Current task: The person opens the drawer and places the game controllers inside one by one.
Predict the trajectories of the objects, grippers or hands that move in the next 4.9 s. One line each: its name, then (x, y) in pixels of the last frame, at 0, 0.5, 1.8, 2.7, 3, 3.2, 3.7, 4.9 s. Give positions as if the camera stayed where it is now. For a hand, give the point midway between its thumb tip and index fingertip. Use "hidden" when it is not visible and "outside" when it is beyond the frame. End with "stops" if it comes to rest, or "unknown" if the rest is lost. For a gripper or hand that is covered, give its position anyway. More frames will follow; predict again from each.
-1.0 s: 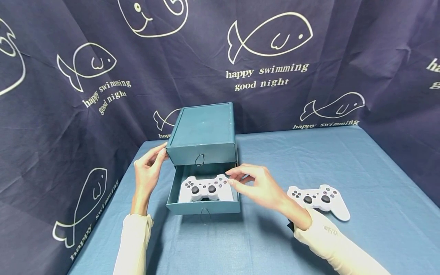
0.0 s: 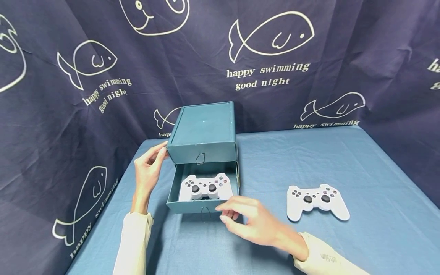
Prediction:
right hand: (223, 215) (217, 223) (203, 220) (201, 220) (202, 220) (202, 220) (201, 219) (201, 213)

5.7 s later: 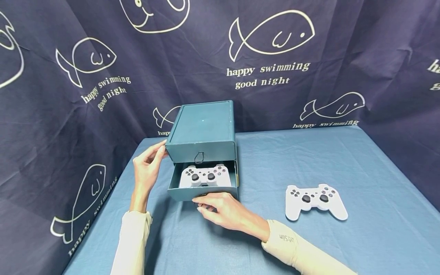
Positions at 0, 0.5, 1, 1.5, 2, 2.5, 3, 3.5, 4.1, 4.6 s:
teal drawer: (203, 186) (204, 183) (204, 181) (204, 179) (204, 178) (204, 177) (205, 175) (205, 174) (205, 171) (205, 169)
white game controller: (204, 176) (204, 172) (204, 170) (204, 168) (205, 166) (205, 166) (206, 165) (206, 164) hidden hidden
right hand: (200, 206) (200, 201) (200, 198) (200, 195) (200, 193) (201, 191) (201, 189) (201, 187) (202, 182) (202, 180)

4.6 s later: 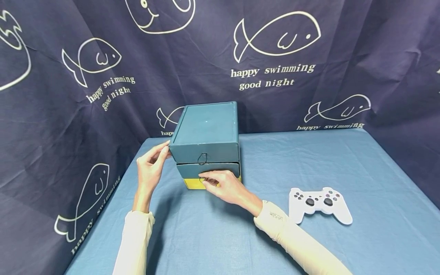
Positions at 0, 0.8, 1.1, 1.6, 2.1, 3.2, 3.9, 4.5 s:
right hand: (205, 181) (205, 180) (207, 182) (218, 184) (215, 190) (215, 193) (215, 199) (215, 205)

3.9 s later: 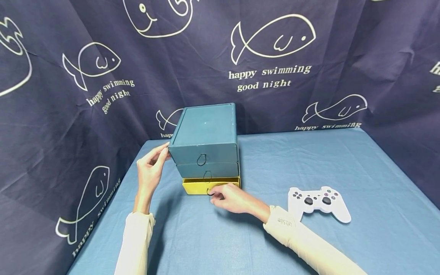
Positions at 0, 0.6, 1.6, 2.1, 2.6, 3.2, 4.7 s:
yellow drawer: (211, 186) (211, 188) (210, 192) (210, 194) (210, 195) (209, 197) (209, 200)
right hand: (214, 199) (214, 205) (214, 214) (214, 218) (214, 222) (213, 227) (212, 235)

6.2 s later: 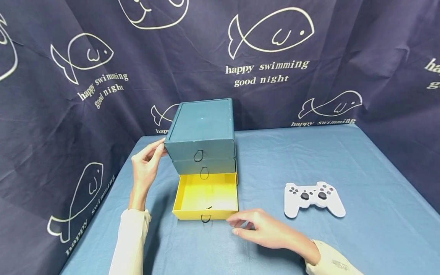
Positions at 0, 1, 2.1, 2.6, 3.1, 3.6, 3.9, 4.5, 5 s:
right hand: (234, 227) (295, 202) (335, 192) (343, 192) (344, 196) (337, 199) (336, 199) (333, 198) (332, 200)

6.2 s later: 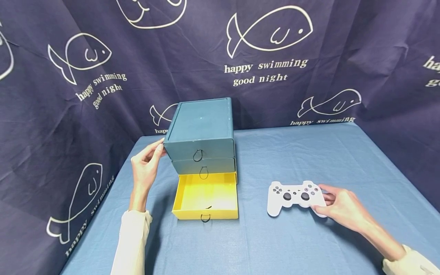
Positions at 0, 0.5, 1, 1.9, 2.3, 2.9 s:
white game controller: (296, 194) (292, 191) (284, 188) (267, 187) (256, 186) (243, 186)
right hand: (320, 197) (315, 195) (308, 194) (291, 192) (280, 190) (268, 190)

